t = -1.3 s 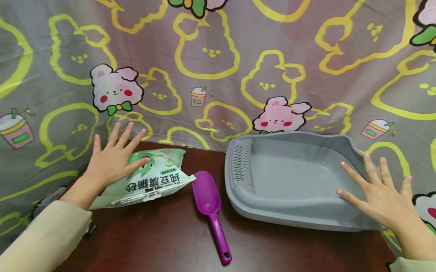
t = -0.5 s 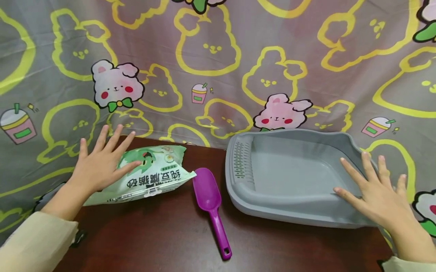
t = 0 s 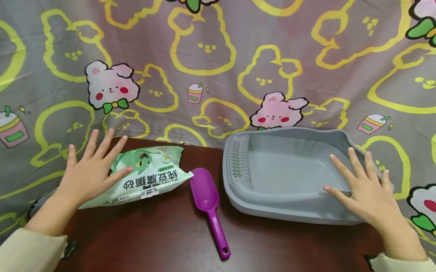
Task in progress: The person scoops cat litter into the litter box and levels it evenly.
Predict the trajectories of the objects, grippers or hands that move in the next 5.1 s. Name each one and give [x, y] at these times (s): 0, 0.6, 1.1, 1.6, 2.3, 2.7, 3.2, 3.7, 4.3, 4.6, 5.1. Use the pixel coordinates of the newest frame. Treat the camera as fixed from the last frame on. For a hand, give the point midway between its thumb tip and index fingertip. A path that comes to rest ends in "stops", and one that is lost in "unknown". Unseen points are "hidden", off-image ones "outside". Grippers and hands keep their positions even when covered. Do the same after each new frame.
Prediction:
right hand: [328, 170] [297, 170] unknown

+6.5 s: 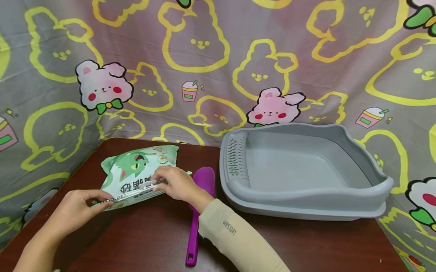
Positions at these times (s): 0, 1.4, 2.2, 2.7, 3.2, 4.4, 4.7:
white bag clip: [148, 185] [159, 180] [169, 176] [178, 173] [185, 171] [188, 168] [191, 167]
right hand: [151, 187] [165, 180] [173, 176] [183, 172] [189, 169] [192, 168] [195, 166]

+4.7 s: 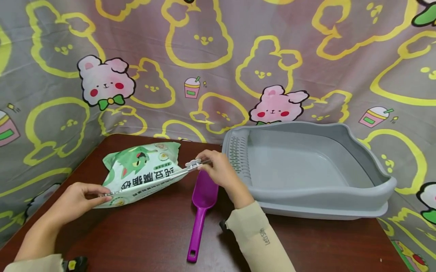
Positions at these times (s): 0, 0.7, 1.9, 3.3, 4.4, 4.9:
white bag clip: [193, 165] [208, 160] [238, 158] [267, 185] [259, 231] [257, 233]
right hand: [197, 164] [211, 160] [244, 158] [275, 186] [264, 230] [262, 232]

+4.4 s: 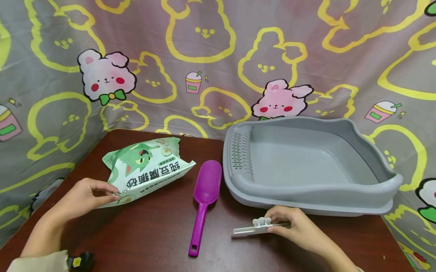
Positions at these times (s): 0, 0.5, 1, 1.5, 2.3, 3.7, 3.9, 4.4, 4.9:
white bag clip: [260, 227] [258, 230] [258, 233] [257, 234] [255, 235] [235, 236] stops
right hand: [265, 227] [264, 229] [263, 233] [263, 230] [255, 226] [193, 180] [189, 174] [182, 169] [179, 171]

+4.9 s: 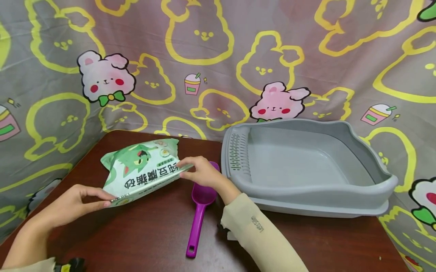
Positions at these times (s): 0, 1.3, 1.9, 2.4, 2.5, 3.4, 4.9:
left hand: [110, 204] [111, 197] [116, 201] [120, 198] [122, 199] [124, 188] [129, 185]
right hand: [177, 172] [176, 180] [176, 184] [176, 184] [177, 183] [173, 179] [177, 174]

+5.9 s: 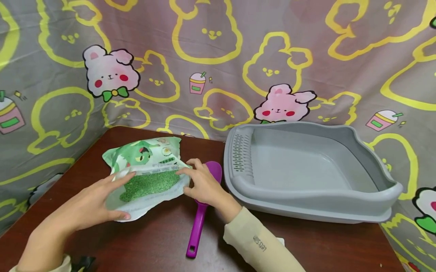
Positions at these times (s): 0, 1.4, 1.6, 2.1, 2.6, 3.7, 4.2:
purple plastic scoop: [203, 202] [203, 202] [203, 202] [203, 202] [203, 202] [210, 196] [213, 193]
left hand: [134, 195] [146, 186] stops
right hand: [181, 181] [185, 169] [186, 170] [198, 183] [206, 213] [208, 211] [216, 204]

